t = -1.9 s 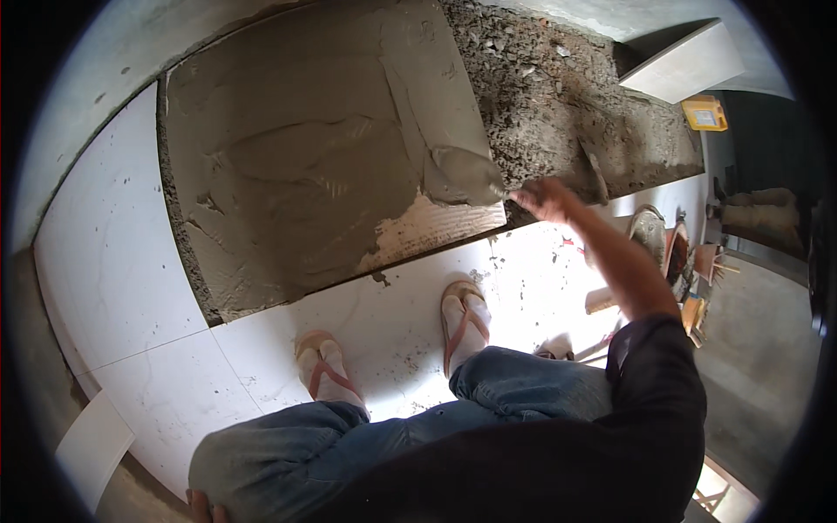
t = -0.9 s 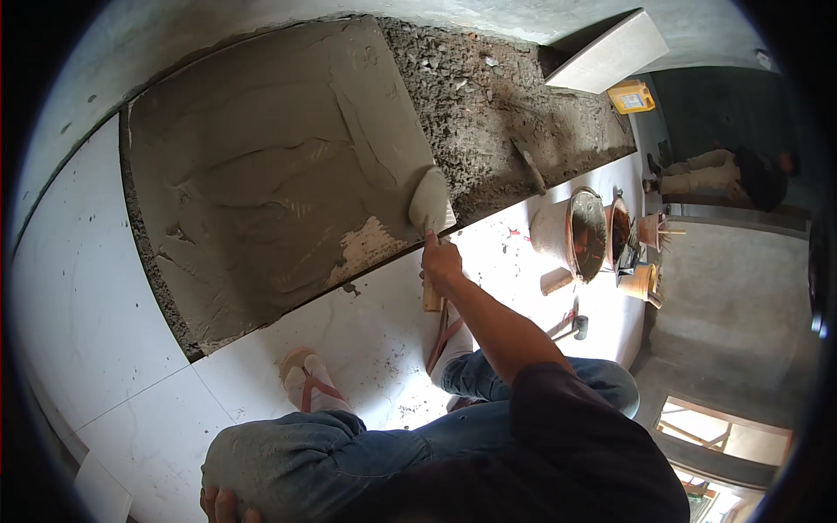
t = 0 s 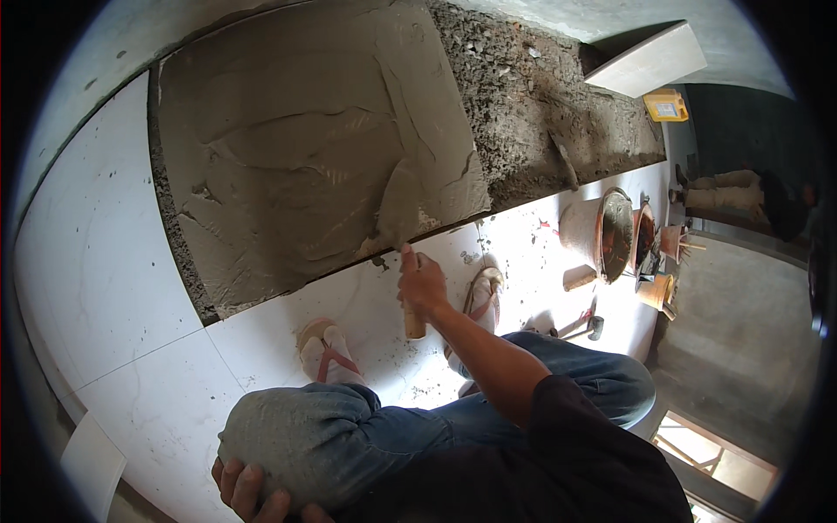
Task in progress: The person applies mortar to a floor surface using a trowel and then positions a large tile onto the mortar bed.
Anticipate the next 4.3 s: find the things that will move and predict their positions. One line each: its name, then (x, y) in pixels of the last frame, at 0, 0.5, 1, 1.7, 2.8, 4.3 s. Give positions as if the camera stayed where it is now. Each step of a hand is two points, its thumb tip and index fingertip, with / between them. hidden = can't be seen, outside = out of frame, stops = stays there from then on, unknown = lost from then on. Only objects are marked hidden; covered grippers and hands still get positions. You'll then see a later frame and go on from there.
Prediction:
mortar trowel with wooden handle: (402, 220) (420, 84) (411, 132) (435, 183) (425, 137) (340, 237)
right hand: (407, 244)/(408, 268) (432, 97)/(444, 114) (441, 132)/(449, 139) (467, 188)/(473, 185) (460, 153)/(473, 151) (377, 232)/(388, 221)

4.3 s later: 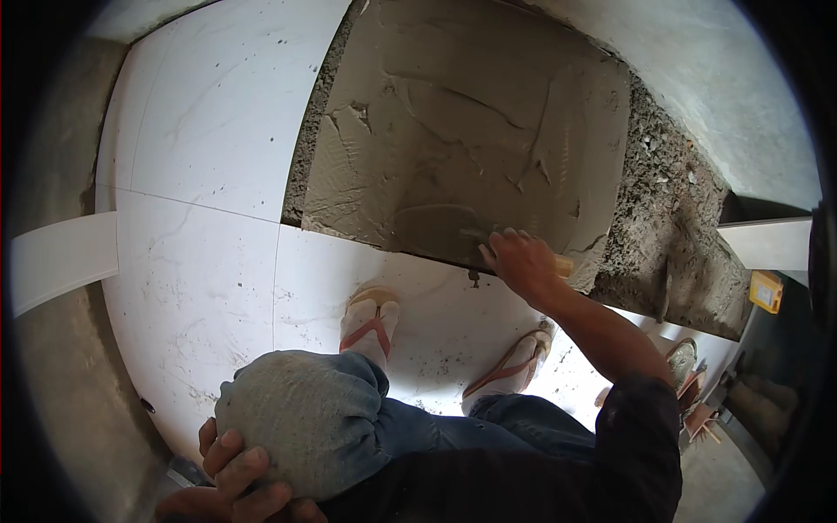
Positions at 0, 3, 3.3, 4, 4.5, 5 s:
mortar trowel with wooden handle: (452, 233) (592, 89) (455, 36) (397, 102) (414, 208) (471, 28)
right hand: (487, 249)/(502, 246) (582, 95)/(581, 112) (464, 42)/(475, 63) (419, 105)/(440, 105) (455, 232)/(467, 218) (497, 36)/(511, 36)

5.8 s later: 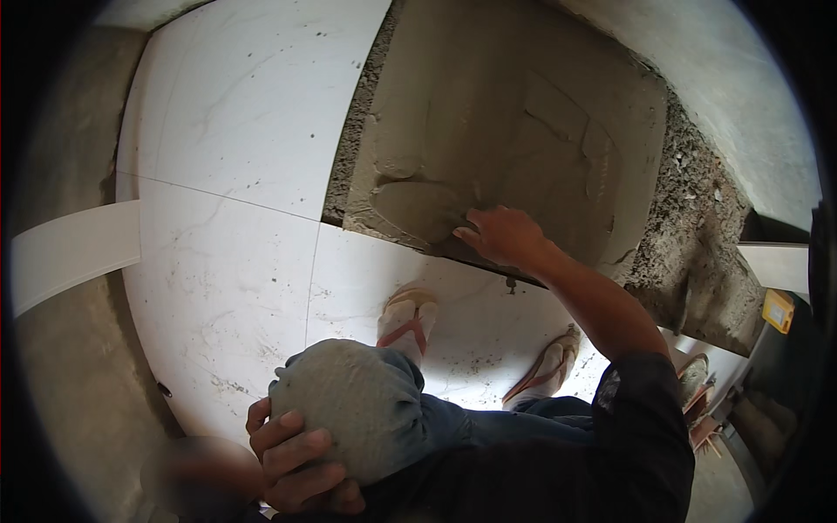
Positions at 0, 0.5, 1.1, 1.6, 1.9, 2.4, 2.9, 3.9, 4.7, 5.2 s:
mortar trowel with wooden handle: (432, 211) (413, 202) (457, 205) (485, 149) (459, 144) (541, 136) (532, 123) (563, 186) (578, 76) (634, 193)
left hand: (358, 501)/(327, 472) (356, 505)/(329, 487) (325, 483)/(306, 465) (318, 429)/(304, 396) (317, 395)/(310, 364) (330, 392)/(332, 359) (374, 462)/(361, 429) (448, 458)/(451, 416) (434, 424)/(446, 372) (463, 411)/(480, 364)
right hand: (463, 233)/(480, 225) (446, 216)/(463, 205) (498, 228)/(515, 225) (517, 171)/(537, 167) (492, 170)/(514, 172) (555, 151)/(569, 156) (563, 135)/(572, 144) (565, 234)/(575, 227) (595, 109)/(598, 112) (633, 222)/(627, 212)

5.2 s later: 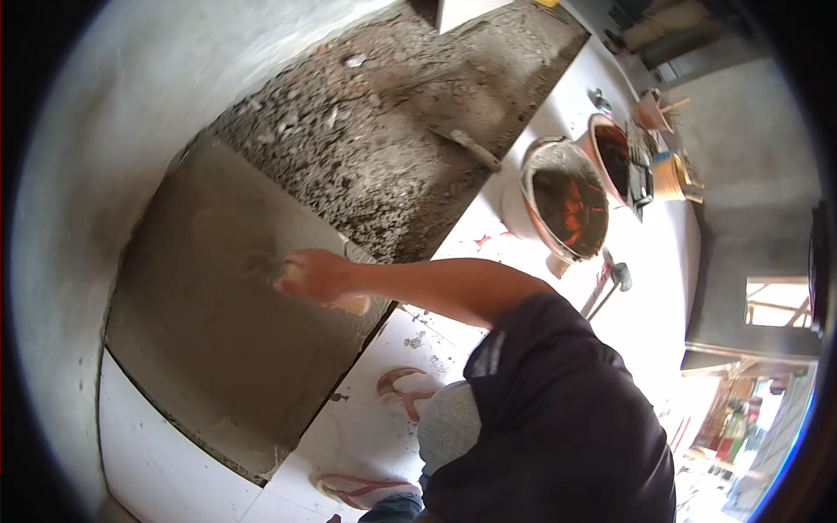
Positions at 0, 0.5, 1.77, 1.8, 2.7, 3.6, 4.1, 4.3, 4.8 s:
mortar trowel with wooden handle: (265, 265) (593, 213) (561, 229) (565, 228) (562, 192) (181, 257) (167, 274) (195, 210) (205, 244)
mortar-coated orange bucket: (560, 200) (560, 200) (575, 227) (572, 224) (543, 219) stops
left hand: outside/(334, 505) (353, 522)/(334, 496) (528, 259)/(514, 253) (527, 258)/(515, 252) (383, 449)/(363, 426) outside outside outside outside
right hand: (288, 283)/(293, 266) (616, 237)/(619, 234) (578, 269)/(581, 267) (578, 269)/(581, 268) (601, 228)/(585, 224) (211, 272)/(207, 250) (180, 284)/(190, 265) (206, 228)/(220, 214) (228, 233)/(243, 245)

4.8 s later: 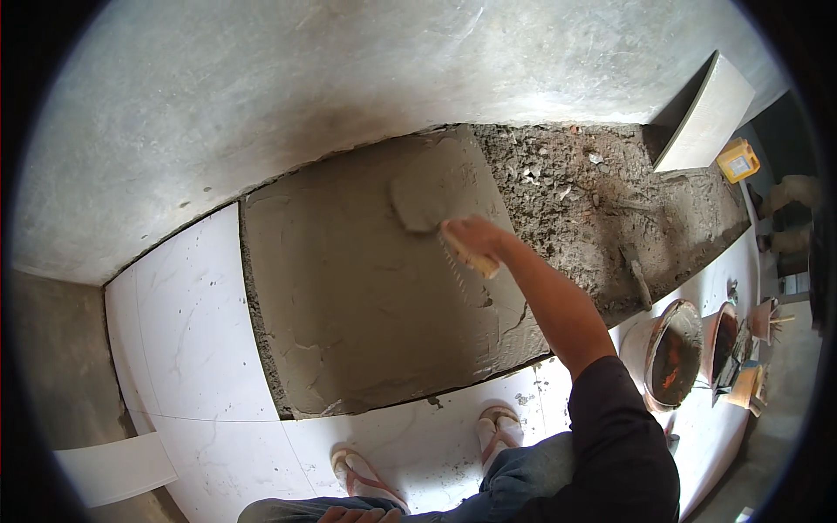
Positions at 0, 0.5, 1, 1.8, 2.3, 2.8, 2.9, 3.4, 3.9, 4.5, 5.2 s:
mortar trowel with wooden handle: (422, 209) (426, 172) (455, 171) (454, 244) (708, 322) (678, 350) (674, 368) (650, 391) (681, 367) (512, 310) (481, 332)
mortar-coated orange bucket: (664, 354) (664, 354) (664, 354) (664, 354) (664, 354) (686, 365) (685, 372) (685, 385) (697, 362) (664, 338) (664, 338)
left hand: outside/(386, 514) outside/(390, 515) outside/(391, 521) outside/(407, 520) (586, 363)/(573, 356) (640, 370)/(636, 364) (637, 378)/(633, 371) (628, 394)/(623, 383) (642, 351)/(633, 339) outside (373, 508)/(374, 480)
right hand: (451, 217)/(452, 234) (440, 182)/(443, 195) (464, 189)/(467, 207) (461, 273)/(466, 257) (702, 391)/(699, 367) (675, 389)/(676, 384) (670, 402)/(670, 397) (647, 420)/(648, 421) (684, 405)/(676, 398) (544, 359)/(545, 338) (527, 345)/(528, 334)

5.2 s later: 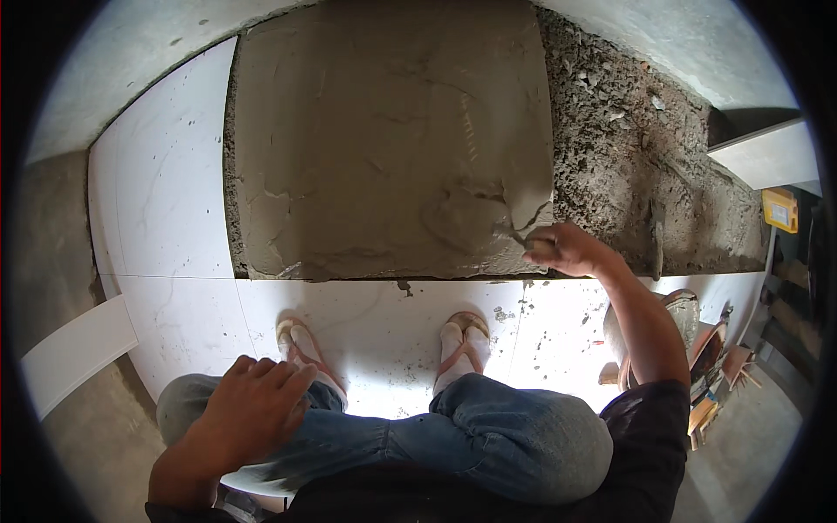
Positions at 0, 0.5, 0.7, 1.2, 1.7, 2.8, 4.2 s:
mortar trowel with wooden handle: (480, 222) (497, 122) (495, 120) (502, 94) (449, 108) (428, 183) (559, 217)
left hand: (301, 408)/(309, 374) (310, 404)/(317, 362) (309, 412)/(315, 369) (317, 411)/(323, 364) (311, 427)/(315, 386) (316, 443)/(323, 402) (316, 445)/(325, 402)
right hand: (528, 257)/(531, 245) (536, 146)/(540, 145) (535, 139)/(539, 140) (521, 107)/(530, 107) (475, 142)/(483, 121) (463, 204)/(468, 199) (573, 251)/(560, 265)

